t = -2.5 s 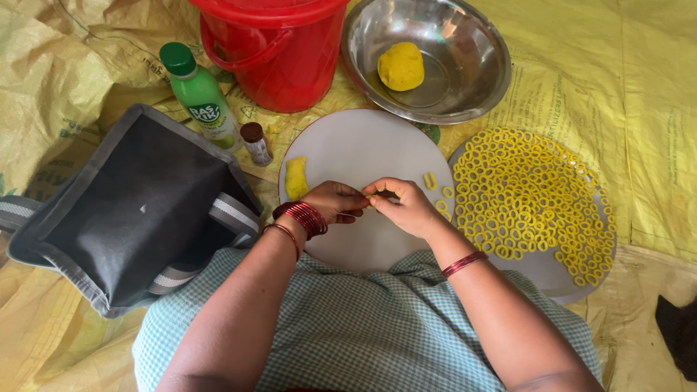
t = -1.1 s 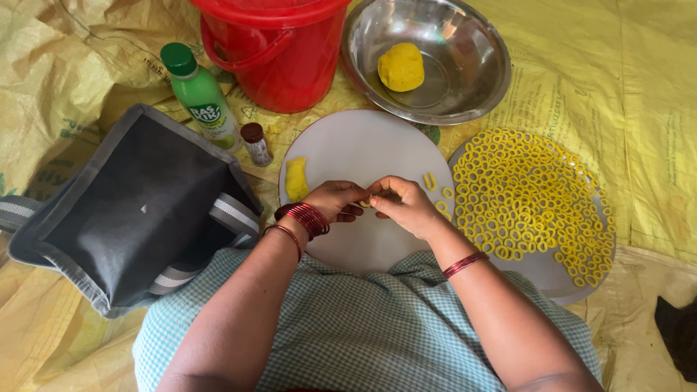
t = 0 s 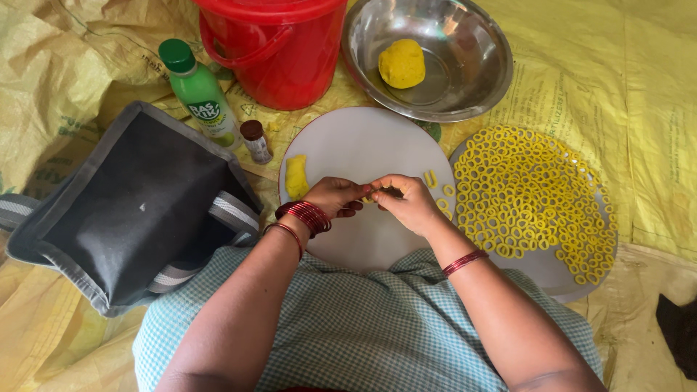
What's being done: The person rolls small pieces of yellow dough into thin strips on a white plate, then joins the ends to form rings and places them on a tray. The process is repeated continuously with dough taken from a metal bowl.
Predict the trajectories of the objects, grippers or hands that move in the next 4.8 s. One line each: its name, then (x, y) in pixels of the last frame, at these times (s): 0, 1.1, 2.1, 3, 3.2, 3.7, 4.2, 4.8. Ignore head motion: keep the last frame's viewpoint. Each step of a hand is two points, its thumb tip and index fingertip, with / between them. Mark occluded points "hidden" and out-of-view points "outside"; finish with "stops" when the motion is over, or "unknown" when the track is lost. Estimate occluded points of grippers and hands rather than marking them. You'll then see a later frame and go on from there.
right hand: (373, 196)/(368, 190) (378, 184)/(370, 190) (383, 189)/(378, 176) (381, 188)/(380, 175) (383, 186)/(379, 176) (382, 190)/(373, 182) (379, 194)/(375, 180) (378, 195)/(375, 180)

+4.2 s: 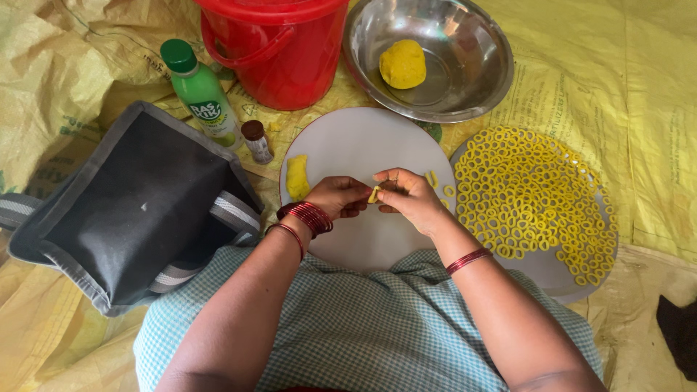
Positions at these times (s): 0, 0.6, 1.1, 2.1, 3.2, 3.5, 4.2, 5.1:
left hand: (367, 187)/(370, 193) (369, 189)/(369, 194) (366, 177)/(365, 191) (366, 177)/(366, 193) (363, 175)/(366, 185) (362, 174)/(367, 181) (360, 174)/(365, 182) (368, 194)/(369, 196)
right hand: (380, 194)/(375, 180) (378, 195)/(376, 180) (383, 190)/(376, 180) (389, 178)/(377, 179) (377, 199)/(373, 186) (377, 202)/(373, 186) (386, 192)/(377, 185) (377, 197)/(373, 189)

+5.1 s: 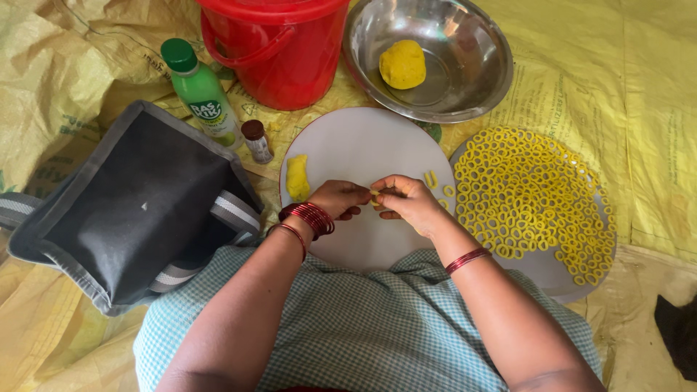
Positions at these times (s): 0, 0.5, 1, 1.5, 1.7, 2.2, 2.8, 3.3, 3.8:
left hand: (368, 194)/(368, 196) (367, 197)/(367, 197) (366, 194)/(367, 196) (368, 190)/(365, 197) (367, 190)/(365, 196) (367, 196)/(365, 197) (365, 190)/(365, 195) (365, 186)/(364, 196) (361, 176)/(364, 193)

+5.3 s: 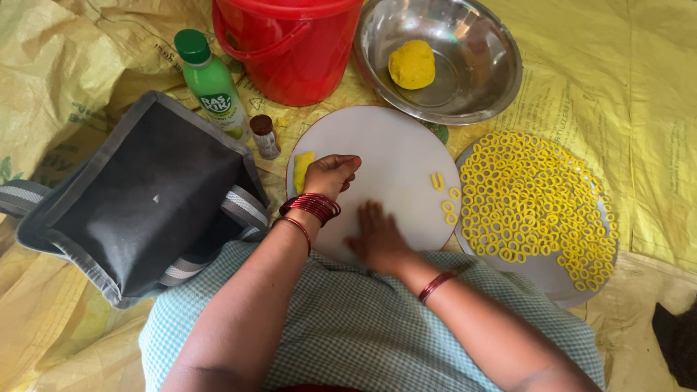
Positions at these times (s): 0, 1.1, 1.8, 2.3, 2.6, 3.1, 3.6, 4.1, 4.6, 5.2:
small piece of yellow dough: hidden hidden hidden hidden hidden (392, 205) (407, 193) (404, 194) (402, 196) (392, 207)
thin wooden toothpick: hidden hidden hidden hidden hidden (344, 173) (301, 172) (261, 170) stops
left hand: (360, 159)/(358, 161) (340, 152)/(344, 158) (335, 144)/(343, 159) (361, 171)/(356, 171) (361, 171)/(351, 172) (343, 150)/(349, 165) (304, 179)/(299, 181) (296, 196)/(290, 192) stops
right hand: (345, 241)/(362, 205) (367, 216)/(393, 190) (354, 228)/(380, 199) (380, 206)/(407, 180) (349, 228)/(368, 197) (352, 228)/(372, 197) (375, 208)/(408, 186) (381, 205)/(408, 178) (366, 213)/(393, 186) (342, 244)/(363, 209)

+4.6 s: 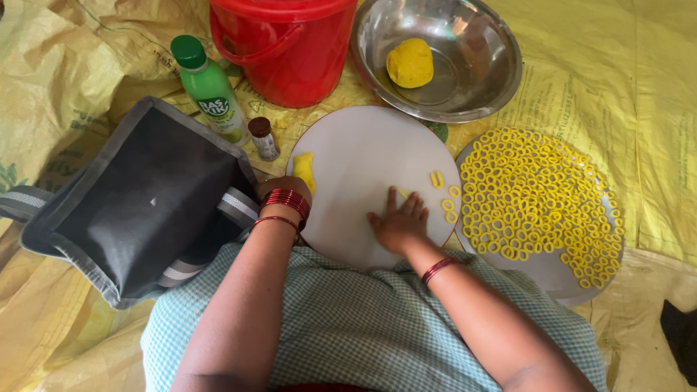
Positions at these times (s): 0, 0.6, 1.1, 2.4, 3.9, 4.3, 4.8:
small piece of yellow dough: (404, 195) (395, 206) (396, 200) (404, 195) (391, 204) (390, 207) (393, 201)
right hand: (369, 213)/(395, 185) (345, 244)/(365, 209) (357, 229)/(375, 196) (372, 208)/(392, 178) (352, 235)/(372, 202) (352, 241)/(369, 207) (361, 221)/(381, 189)

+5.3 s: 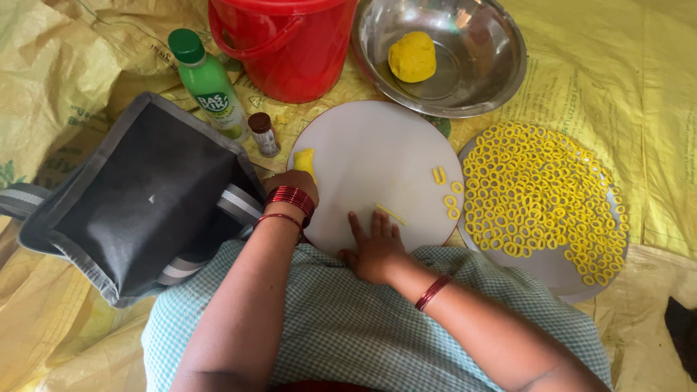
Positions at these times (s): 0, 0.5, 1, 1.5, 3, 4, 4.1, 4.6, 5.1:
small piece of yellow dough: (390, 215) (391, 213) (392, 211) (389, 211) hidden (367, 201) (359, 198) (372, 188) (369, 184)
left hand: (307, 188)/(301, 189) (319, 178)/(305, 178) (303, 175)/(302, 179) (307, 173)/(306, 175) (306, 182)/(304, 180) (349, 153)/(355, 181) (352, 157)/(357, 187) (371, 181)/(367, 202) (366, 180)/(367, 184)
right hand: (340, 252)/(354, 210) (368, 213)/(381, 176) (347, 236)/(362, 198) (344, 238)/(358, 197) (365, 215)/(382, 179) (368, 201)/(370, 200) (365, 201)/(360, 198) (383, 180)/(377, 169) (384, 179)/(383, 177)

